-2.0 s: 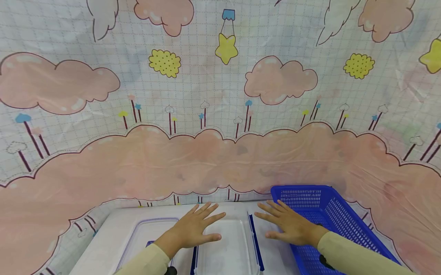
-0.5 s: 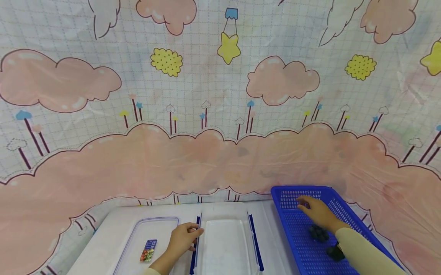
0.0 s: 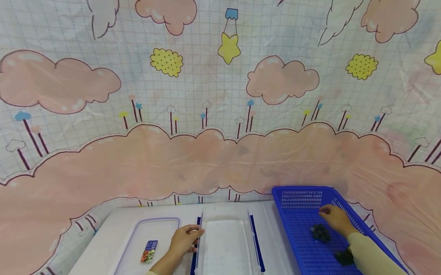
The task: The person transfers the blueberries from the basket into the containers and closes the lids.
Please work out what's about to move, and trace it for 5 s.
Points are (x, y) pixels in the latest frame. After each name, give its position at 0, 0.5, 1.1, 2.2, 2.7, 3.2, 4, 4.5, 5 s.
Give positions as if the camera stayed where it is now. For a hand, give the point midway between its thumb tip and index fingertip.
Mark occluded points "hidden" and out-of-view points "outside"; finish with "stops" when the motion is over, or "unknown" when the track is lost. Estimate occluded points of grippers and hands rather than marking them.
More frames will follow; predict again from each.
dark blueberry: hidden hidden hidden hidden hidden (322, 222) (316, 220) (306, 216) (297, 216)
right hand: (315, 211) (318, 220) (318, 222) (317, 226) unknown

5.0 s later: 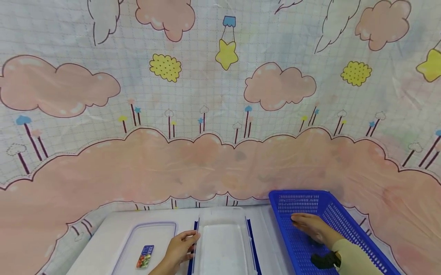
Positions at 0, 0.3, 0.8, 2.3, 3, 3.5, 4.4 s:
dark blueberry: (292, 218) (287, 217) (281, 216) (263, 214) (255, 217) (246, 223) (233, 219)
right hand: (287, 218) (281, 218) (276, 215) (258, 212) (250, 215) (242, 221) (229, 217)

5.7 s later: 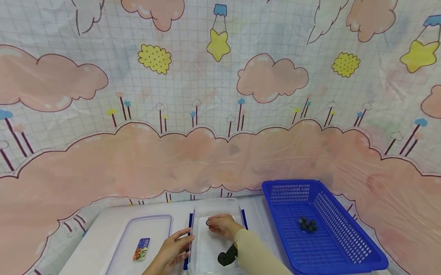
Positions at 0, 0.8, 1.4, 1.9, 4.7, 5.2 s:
dark blueberry: (207, 223) (208, 228) (200, 228) stops
right hand: (202, 222) (203, 226) (203, 227) (205, 210) unknown

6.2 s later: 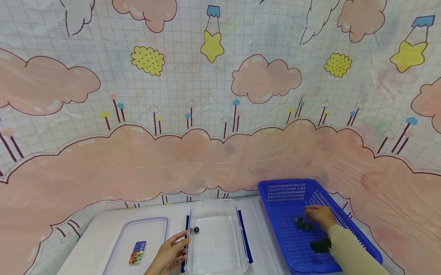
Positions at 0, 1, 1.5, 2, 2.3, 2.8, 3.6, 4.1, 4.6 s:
dark blueberry: (306, 210) (291, 208) (286, 208) (282, 210) (279, 210) (273, 210) (261, 211) (252, 209) (242, 214)
right hand: (302, 210) (286, 207) (281, 208) (278, 209) (274, 210) (268, 209) (256, 210) (247, 207) (238, 211)

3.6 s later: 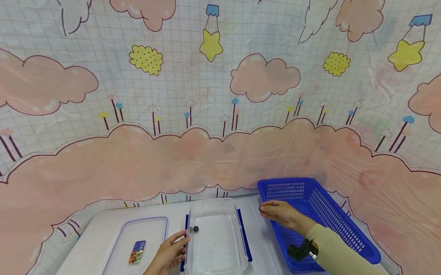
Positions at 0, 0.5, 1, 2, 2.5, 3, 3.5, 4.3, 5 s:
dark blueberry: (260, 209) (252, 207) (242, 212) (221, 215) (213, 219) (211, 222) stops
right hand: (255, 208) (247, 205) (237, 210) (217, 213) (209, 217) (205, 220) (204, 225) (210, 210) (281, 186)

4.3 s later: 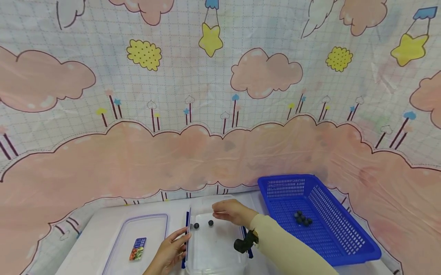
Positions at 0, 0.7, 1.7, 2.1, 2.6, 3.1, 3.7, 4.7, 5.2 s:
dark blueberry: (309, 221) (309, 221) (309, 221) (311, 223) (311, 223) (312, 218) (301, 210) (285, 209) (280, 210)
right hand: (210, 207) (282, 185) (309, 218) (308, 220) (308, 220) (308, 217) (295, 205) (280, 207) (275, 208)

